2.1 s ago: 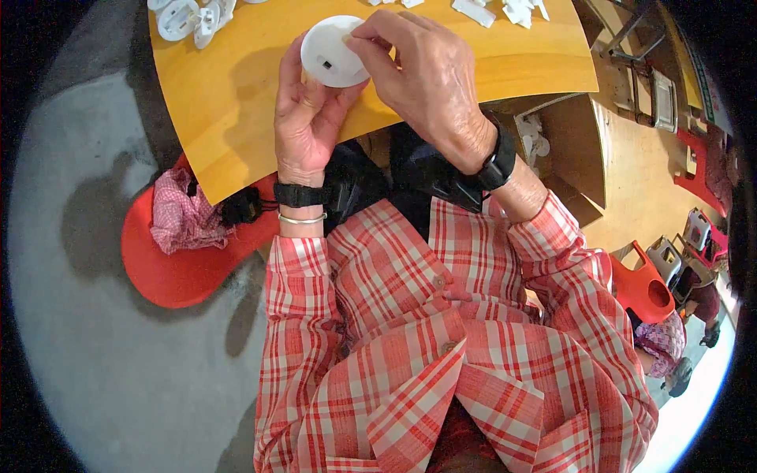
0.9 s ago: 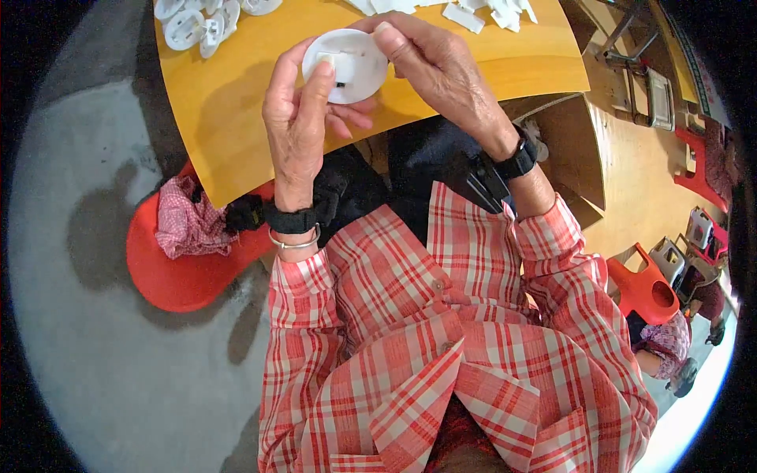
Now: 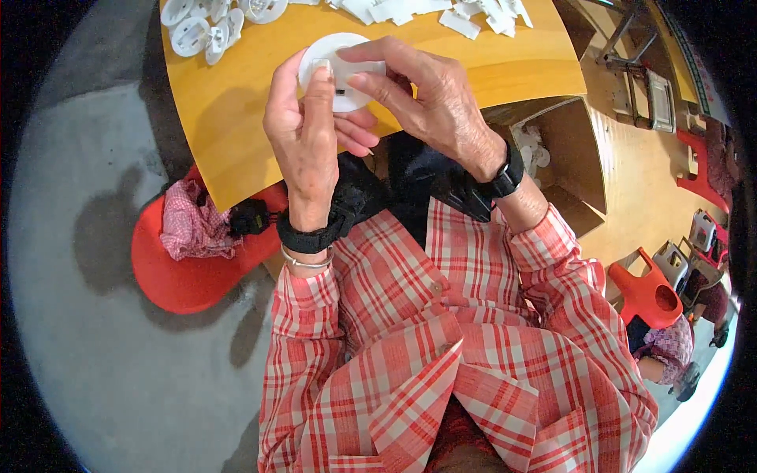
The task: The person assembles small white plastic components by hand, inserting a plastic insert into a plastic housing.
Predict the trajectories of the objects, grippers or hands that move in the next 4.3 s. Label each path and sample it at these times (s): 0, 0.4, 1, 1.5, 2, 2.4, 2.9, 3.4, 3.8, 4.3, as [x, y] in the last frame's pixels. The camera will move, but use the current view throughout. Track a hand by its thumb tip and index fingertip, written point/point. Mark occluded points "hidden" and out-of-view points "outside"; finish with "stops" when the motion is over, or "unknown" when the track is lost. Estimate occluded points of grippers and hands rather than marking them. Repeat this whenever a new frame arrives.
round white plastic housing: [342, 72] [345, 73] [382, 75] [605, 134] hidden hidden hidden hidden hidden hidden
white rectangular plastic insert: [343, 72] [348, 72] [382, 74] [605, 132] hidden hidden hidden hidden hidden hidden
round white plastic housing: [216, 44] [216, 44] [216, 44] [219, 40] [206, 53] [320, 68] [350, 73] [351, 73] [352, 74] hidden
white rectangular plastic insert: [459, 24] [459, 24] [459, 24] [459, 24] [459, 24] [459, 24] [459, 24] [462, 33] [473, 50] [486, 72]
left hand: [326, 70]/[332, 56] [327, 68]/[332, 59] [352, 61]/[358, 61] [243, 39]/[208, 32] [200, 57]/[194, 52] [285, 97]/[296, 64] [322, 100]/[325, 63] unknown
right hand: [358, 83]/[354, 54] [370, 88]/[365, 50] [396, 79]/[398, 63] [605, 143]/[596, 149] [546, 177]/[541, 180] [591, 109]/[591, 106] [476, 29]/[479, 15] [460, 40]/[463, 21] [470, 68]/[480, 50] [471, 84]/[490, 63]

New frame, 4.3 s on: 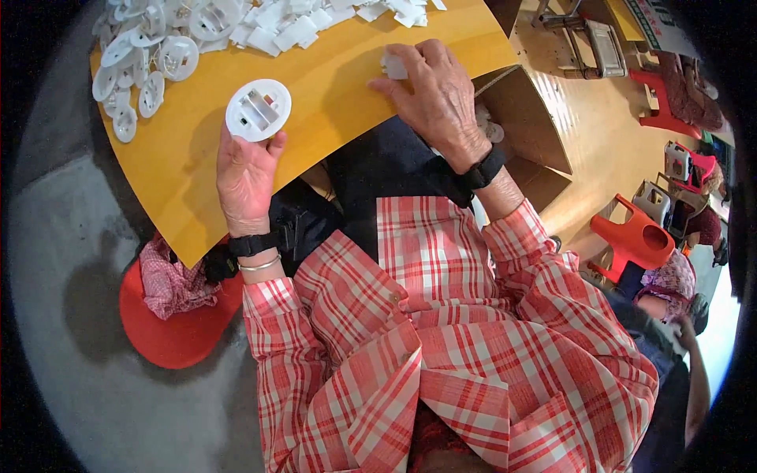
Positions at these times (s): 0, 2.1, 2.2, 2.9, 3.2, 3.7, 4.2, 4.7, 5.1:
round white plastic housing: hidden [263, 119] [262, 119] [260, 116] [258, 118] [257, 118] [249, 110] stops
white rectangular plastic insert: [395, 66] [261, 116] [261, 117] [258, 116] [252, 121] [256, 119] [252, 108] [243, 102] [247, 104]
right hand: [385, 82]/[400, 55] [288, 99]/[287, 87] [285, 99]/[285, 87] [281, 101]/[277, 89] [276, 101]/[279, 89] [287, 113]/[275, 95] [279, 97]/[278, 72] [254, 86]/[273, 67] [249, 88]/[259, 74]

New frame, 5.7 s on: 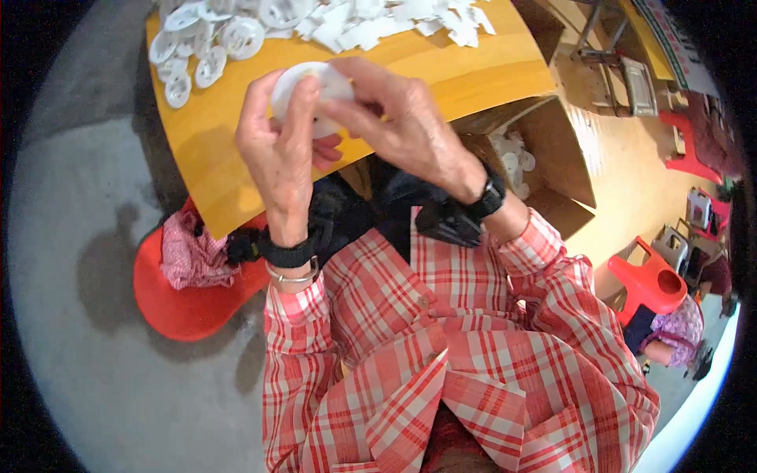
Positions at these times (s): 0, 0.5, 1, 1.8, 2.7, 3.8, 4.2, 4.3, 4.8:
round white plastic housing: [312, 99] [339, 89] [582, 134] hidden hidden hidden hidden hidden hidden
white rectangular plastic insert: [317, 99] [343, 90] [582, 134] hidden hidden hidden hidden hidden hidden
round white plastic housing: [177, 89] [177, 89] [177, 89] [186, 94] [337, 134] [359, 131] [367, 133] [377, 135] [362, 127]
white rectangular plastic insert: [483, 20] [483, 20] [483, 20] [483, 20] [475, 44] [411, 113] [395, 120] [381, 124] [371, 123]
left hand: [309, 78]/[305, 77] [335, 76]/[324, 69] [213, 123]/[184, 119] [185, 114]/[170, 103] [289, 126]/[334, 94] [389, 144]/[334, 111] [384, 148]/[345, 104] [385, 149]/[356, 103] [339, 135]/[317, 106]
right hand: [333, 104]/[336, 86] [369, 99]/[368, 82] [580, 144]/[575, 146] [557, 145]/[556, 143] [494, 54]/[482, 34] [428, 101]/[423, 91] [406, 106]/[401, 96] [393, 107]/[388, 98] [385, 117]/[380, 118]

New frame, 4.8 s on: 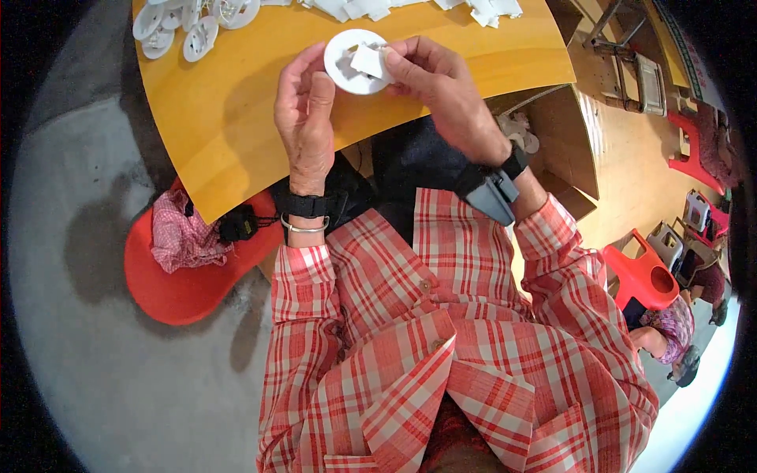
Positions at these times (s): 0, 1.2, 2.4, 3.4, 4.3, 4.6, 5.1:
round white plastic housing: [358, 61] [337, 64] [338, 62] [341, 59] [318, 41] [313, 43] [311, 41]
white rectangular plastic insert: [369, 61] [337, 63] [341, 62] [338, 60] [322, 40] stops
left hand: [328, 77]/[306, 45] [297, 81]/[310, 37] [299, 80]/[314, 38] [312, 71]/[311, 39] [298, 34]/[299, 22] [291, 34]/[307, 24] [298, 21]/[297, 22]
right hand: [387, 59]/[381, 63] [363, 61]/[368, 51] [362, 59]/[371, 51] [364, 60]/[372, 38] [337, 35]/[341, 13] [335, 43]/[327, 19] [337, 58]/[332, 4]

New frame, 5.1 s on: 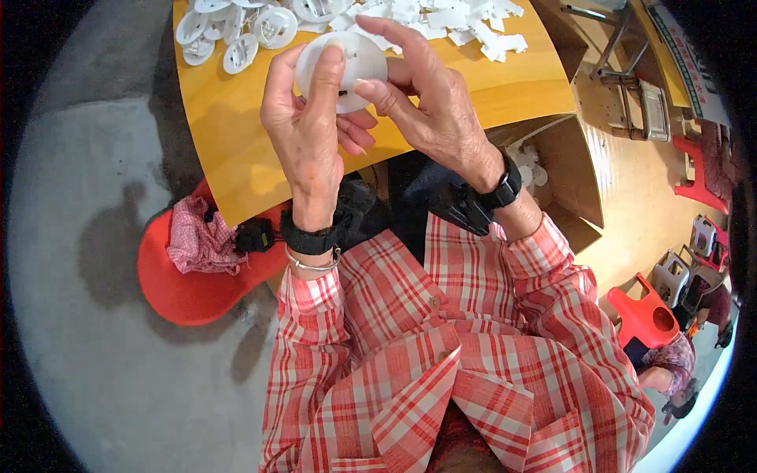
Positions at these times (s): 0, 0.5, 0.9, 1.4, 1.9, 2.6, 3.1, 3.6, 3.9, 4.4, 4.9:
round white plastic housing: [341, 72] [347, 82] [350, 83] [349, 94] [365, 99] [367, 99] [594, 104] hidden hidden hidden hidden
white rectangular plastic insert: [348, 72] [352, 81] [354, 84] [352, 95] [368, 100] [370, 99] [594, 104] hidden hidden hidden hidden
round white plastic housing: [240, 53] [240, 53] [240, 53] [240, 53] [240, 53] [240, 53] [229, 61] [234, 60] [246, 87] [327, 103] [329, 107]
left hand: [332, 53]/[329, 54] [344, 63]/[336, 62] [340, 73]/[339, 63] [343, 74]/[339, 77] [365, 83]/[363, 80] [368, 84]/[366, 82] [250, 57]/[213, 54] [241, 63]/[218, 63] [218, 96]/[246, 73] [279, 114]/[331, 83] [286, 119]/[339, 82]
right hand: [362, 89]/[360, 41] [368, 92]/[368, 52] [372, 88]/[370, 56] [367, 101]/[367, 77] [382, 105]/[386, 85] [386, 104]/[388, 86] [590, 115]/[586, 111] [533, 184]/[529, 189] [578, 133]/[579, 131] [467, 45]/[477, 21] [475, 47]/[480, 21]

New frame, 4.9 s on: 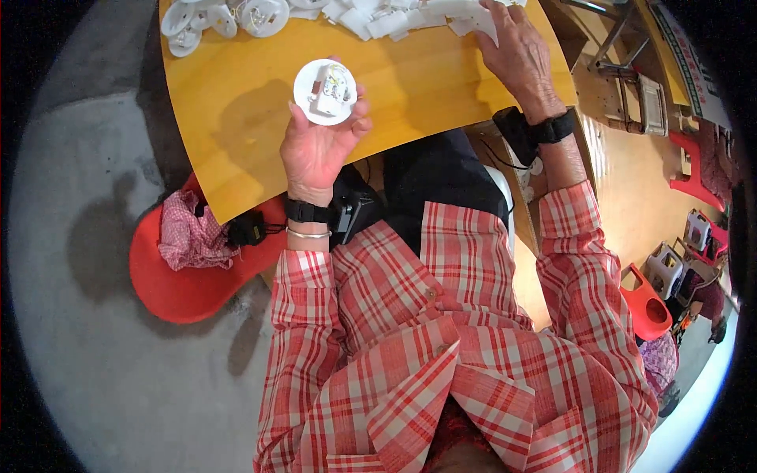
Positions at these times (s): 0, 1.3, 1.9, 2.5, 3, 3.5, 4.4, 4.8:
round white plastic housing: [325, 91] [348, 92] [360, 81] [338, 79] [338, 79] [338, 79] [306, 75] [325, 93]
white rectangular plastic insert: hidden [471, 45] [431, 73] [419, 79] [464, 67] [446, 91] [421, 103] [339, 124]
white rectangular plastic insert: hidden [460, 34] [408, 64] [387, 76] [421, 63] stops
left hand: [279, 105]/[336, 65] [370, 109]/[332, 72] [348, 67]/[349, 54] [360, 61]/[388, 55] [387, 45]/[396, 47] [341, 84]/[306, 64] [283, 91]/[286, 77] [292, 91]/[303, 60]
right hand: [480, 32]/[487, 6] [463, 46]/[470, 30] [430, 86]/[428, 40] [421, 95]/[415, 50] [465, 86]/[458, 54] [465, 85]/[454, 93] [439, 94]/[435, 100] [366, 127]/[363, 116]

